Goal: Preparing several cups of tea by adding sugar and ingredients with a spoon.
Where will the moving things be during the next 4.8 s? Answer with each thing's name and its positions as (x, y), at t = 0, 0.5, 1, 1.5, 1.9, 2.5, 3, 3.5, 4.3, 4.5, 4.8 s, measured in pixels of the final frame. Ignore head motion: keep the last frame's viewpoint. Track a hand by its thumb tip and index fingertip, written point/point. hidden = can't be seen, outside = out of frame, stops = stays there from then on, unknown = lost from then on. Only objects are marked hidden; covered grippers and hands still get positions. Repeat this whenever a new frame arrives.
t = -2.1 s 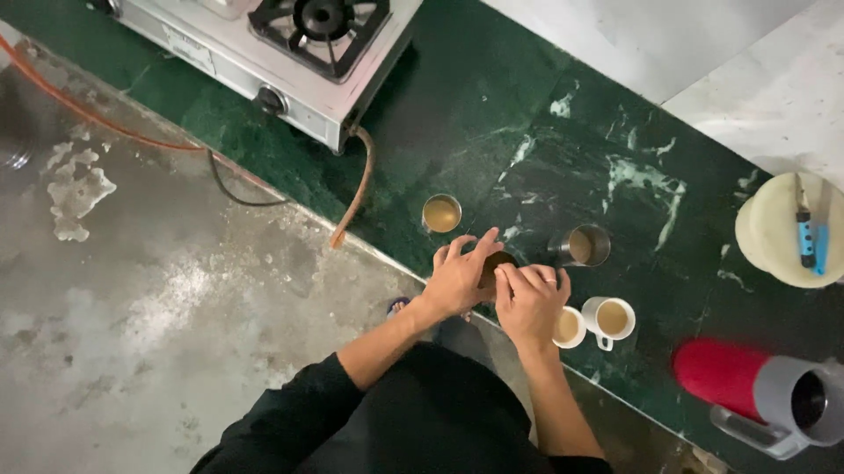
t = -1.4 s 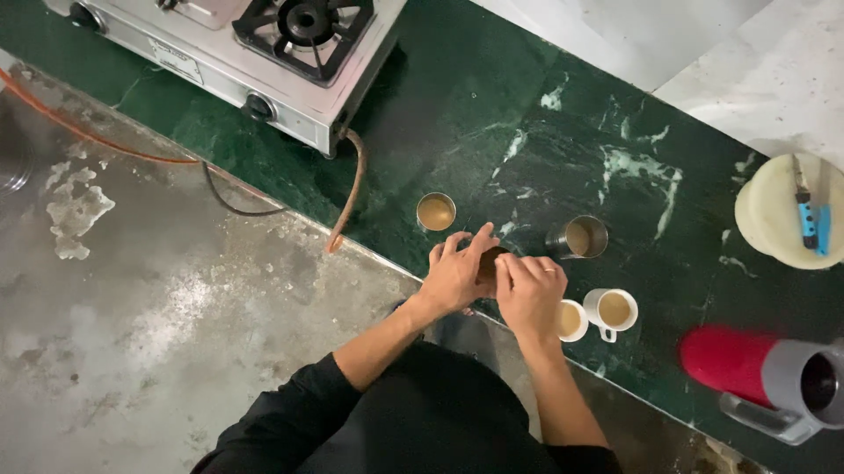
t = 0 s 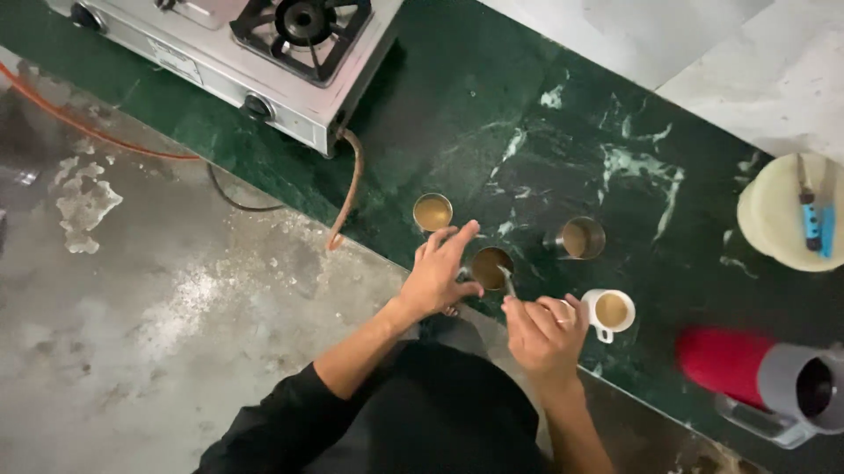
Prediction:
steel spoon: (508, 280) (458, 235) (419, 209) (422, 211) (424, 208) (418, 205) (425, 211) (416, 210) (419, 203) (424, 210) (426, 211)
left hand: (476, 298)/(473, 227) (424, 251)/(416, 188) (421, 241)/(433, 199) stops
right hand: (503, 300)/(506, 301) (482, 248)/(486, 244) (421, 211)/(423, 211) (426, 210)/(428, 210) (425, 208)/(427, 210) (424, 203)/(427, 206) (428, 209)/(431, 213) (420, 209)/(423, 211) (423, 203)/(426, 206) (427, 207)/(429, 212) (430, 210)/(432, 213)

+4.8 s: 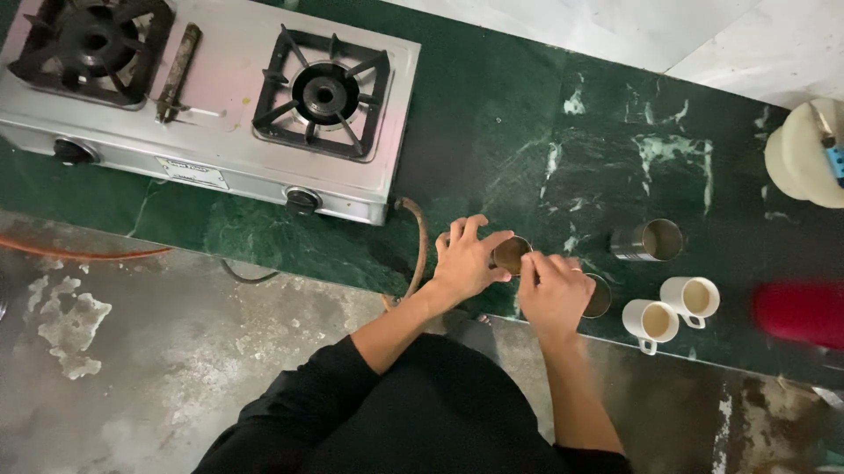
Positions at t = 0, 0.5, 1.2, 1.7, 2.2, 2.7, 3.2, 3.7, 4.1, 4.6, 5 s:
steel spoon: (521, 258) (510, 254) (510, 256) (541, 266) (701, 362) (689, 340) (680, 334) (673, 338) (677, 338) (666, 337) (669, 336)
left hand: (505, 281)/(509, 236) (508, 276)/(509, 234) (508, 279)/(511, 236) (504, 269)/(506, 240) (602, 320)/(602, 309) (653, 363)/(670, 348) (640, 359)/(656, 339) stops
right hand: (526, 256)/(528, 258) (519, 251)/(520, 255) (520, 253)/(520, 254) (547, 286)/(549, 281) (735, 392)/(726, 388) (689, 344)/(691, 342) (683, 339)/(685, 337) (692, 340)/(688, 337) (694, 344)/(693, 340) (689, 338)/(685, 334) (693, 337)/(685, 335)

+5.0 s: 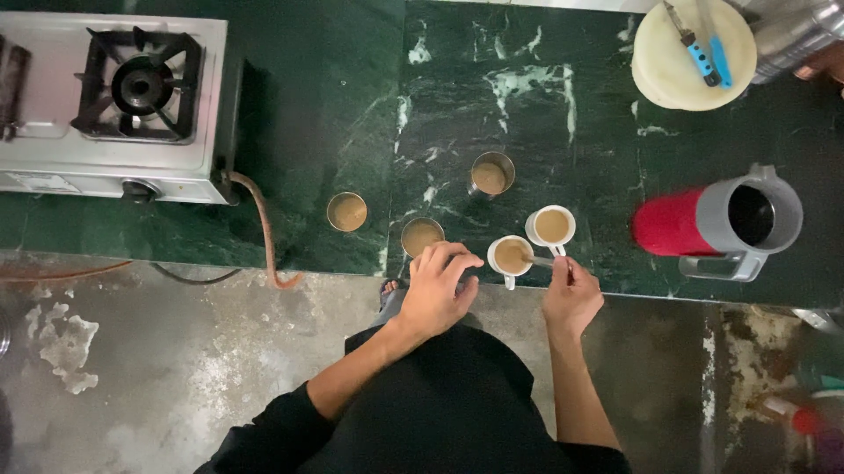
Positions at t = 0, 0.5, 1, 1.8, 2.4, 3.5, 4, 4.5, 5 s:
steel spoon: (541, 262) (539, 262) (540, 261) (539, 261) (539, 259) (541, 257) (535, 254) (572, 258) (583, 235)
right hand: (560, 258)/(560, 258) (560, 259)/(560, 258) (560, 257)/(559, 257) (559, 255)/(560, 255) (560, 255)/(560, 254) (558, 254)/(559, 254) (550, 260)/(551, 259) (609, 270)/(600, 270) (606, 233)/(598, 234)

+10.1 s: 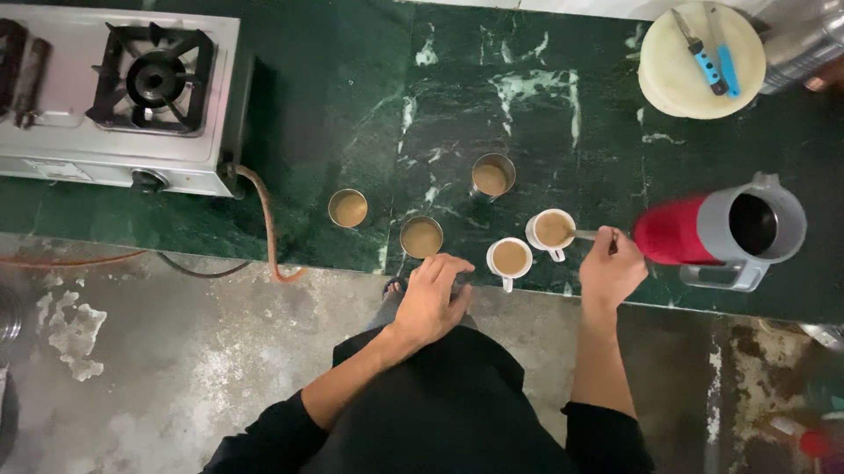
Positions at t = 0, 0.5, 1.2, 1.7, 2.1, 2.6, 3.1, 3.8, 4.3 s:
right hand: (606, 229)/(603, 234) (600, 229)/(599, 229) (605, 230)/(602, 232) (601, 232)/(599, 231) (602, 231)/(598, 232) (604, 232)/(602, 235) (602, 228)/(601, 231) (607, 231)/(606, 232) (586, 244)/(587, 244)

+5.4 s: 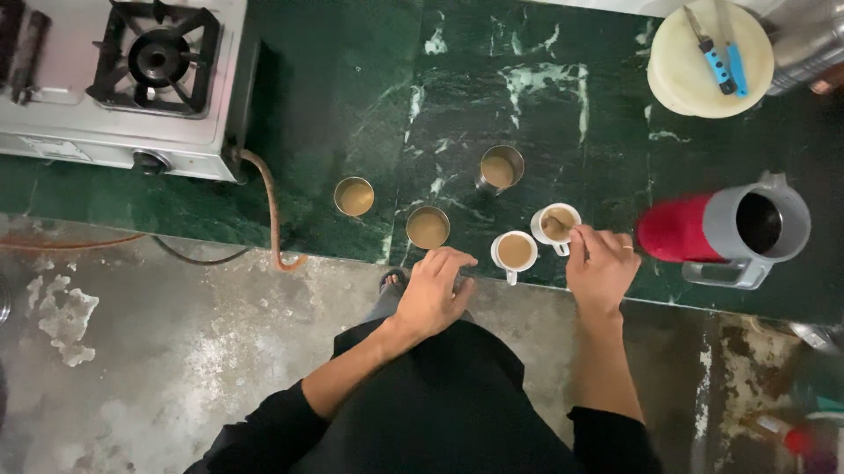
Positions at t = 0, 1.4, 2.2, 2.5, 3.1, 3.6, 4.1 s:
steel spoon: (566, 226) (541, 253) (523, 262) (535, 252) (437, 232) stops
left hand: (469, 287)/(472, 262) (468, 286)/(472, 262) (466, 284)/(470, 260) (461, 281)/(464, 257) (400, 244)/(393, 231) (398, 244)/(394, 239) (404, 246)/(397, 239)
right hand: (573, 231)/(575, 230) (570, 259)/(570, 258) (528, 268)/(531, 266) (561, 267)/(559, 272) (447, 231)/(447, 229) (441, 226)/(445, 227) (439, 223)/(442, 223)

